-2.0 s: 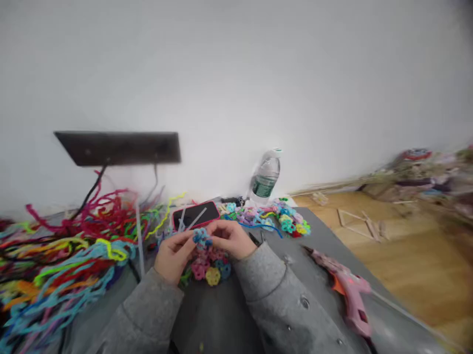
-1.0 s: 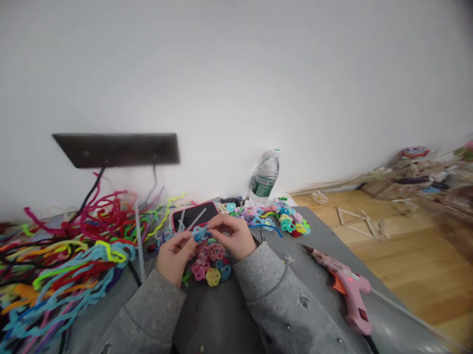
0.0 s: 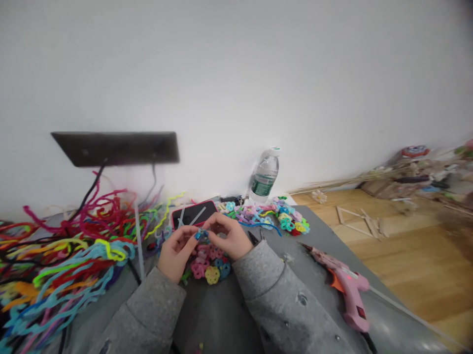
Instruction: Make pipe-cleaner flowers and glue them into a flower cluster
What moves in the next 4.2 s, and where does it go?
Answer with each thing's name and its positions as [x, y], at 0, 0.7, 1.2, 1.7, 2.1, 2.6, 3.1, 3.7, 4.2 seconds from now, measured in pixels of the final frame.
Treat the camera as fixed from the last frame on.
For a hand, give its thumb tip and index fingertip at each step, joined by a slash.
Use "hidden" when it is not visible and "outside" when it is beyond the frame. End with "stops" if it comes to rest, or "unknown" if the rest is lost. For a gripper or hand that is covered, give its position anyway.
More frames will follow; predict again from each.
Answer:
left hand: [201, 235]/[199, 233] [199, 235]/[197, 234] [203, 240]/[200, 242] [204, 241]/[203, 243] [202, 236]/[200, 242] [201, 236]/[200, 239] [203, 238]/[202, 241] stops
right hand: [208, 234]/[203, 232] [202, 233]/[204, 233] [207, 228]/[206, 231] [207, 229]/[208, 229] [210, 224]/[208, 229] [206, 230]/[208, 235] stops

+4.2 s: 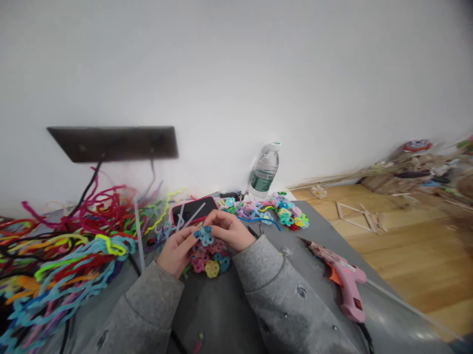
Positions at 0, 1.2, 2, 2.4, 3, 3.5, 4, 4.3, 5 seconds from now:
left hand: [203, 234]/[203, 236] [203, 233]/[203, 235] [200, 230]/[199, 228] [200, 230]/[201, 230] [201, 232]/[199, 232] [200, 232]/[199, 233] [203, 234]/[200, 231] [200, 230]/[198, 227] [210, 241]/[204, 230]
right hand: [205, 228]/[206, 227] [205, 229]/[204, 229] [206, 227]/[208, 224] [205, 225]/[207, 225] [204, 229]/[204, 227] [204, 228]/[205, 227] [205, 228]/[209, 225] [208, 218]/[212, 218] [344, 290]/[360, 313]

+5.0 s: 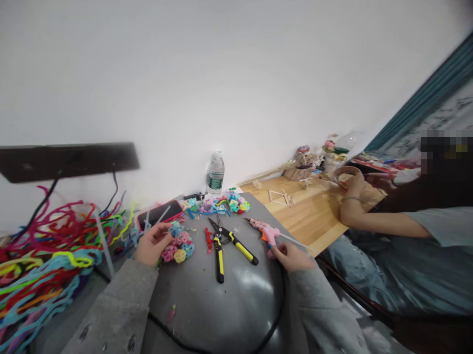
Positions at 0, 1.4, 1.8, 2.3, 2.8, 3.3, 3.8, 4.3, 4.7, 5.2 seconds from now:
light blue pipe-cleaner flower piece: [175, 229] [186, 237] [186, 238] [186, 237] [186, 237] [186, 237] [186, 237] [186, 237] [189, 240] [190, 242]
pink hot glue gun: [268, 233] [226, 239] [224, 240] [224, 240] [225, 240] [227, 240] [225, 239] [227, 240] [234, 243] [268, 235]
left hand: [176, 232]/[172, 228] [183, 238]/[182, 232] [183, 238]/[182, 233] [184, 238]/[183, 233] [184, 237]/[183, 232] [185, 238]/[184, 234] [185, 238]/[183, 233] [184, 238]/[183, 234] [187, 241]/[186, 235] [188, 242]/[188, 236]
right hand: [271, 246]/[279, 257] [224, 253]/[217, 254] [221, 255]/[217, 259] [220, 256]/[216, 257] [220, 257]/[216, 257] [220, 256]/[217, 258] [221, 255]/[215, 255] [222, 256]/[217, 256] [226, 259]/[219, 256] [255, 250]/[247, 243]

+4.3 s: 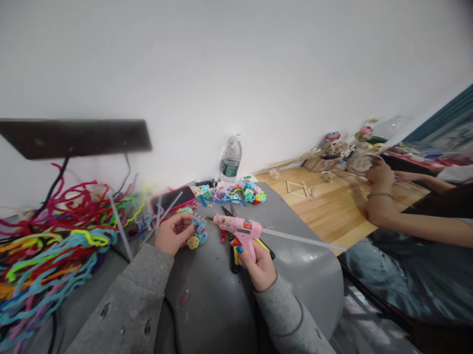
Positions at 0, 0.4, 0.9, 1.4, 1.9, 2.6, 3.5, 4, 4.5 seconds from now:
light blue pipe-cleaner flower piece: [199, 224] [202, 227] [203, 229] [201, 227] [190, 216] [184, 213] stops
pink hot glue gun: [243, 230] [251, 234] [295, 230] [293, 222] [284, 223] stops
left hand: [197, 225]/[195, 220] [200, 228]/[198, 222] [201, 229]/[201, 223] [200, 226]/[197, 222] [190, 218]/[186, 217] [181, 214]/[176, 214] [179, 209]/[177, 208] [179, 211]/[178, 209] [178, 212]/[179, 213]
right hand: [238, 247]/[231, 245] [243, 250]/[234, 246] [280, 245]/[268, 236] [287, 233]/[286, 241] [284, 234]/[292, 238] [221, 210]/[221, 208] [180, 206]/[186, 204] stops

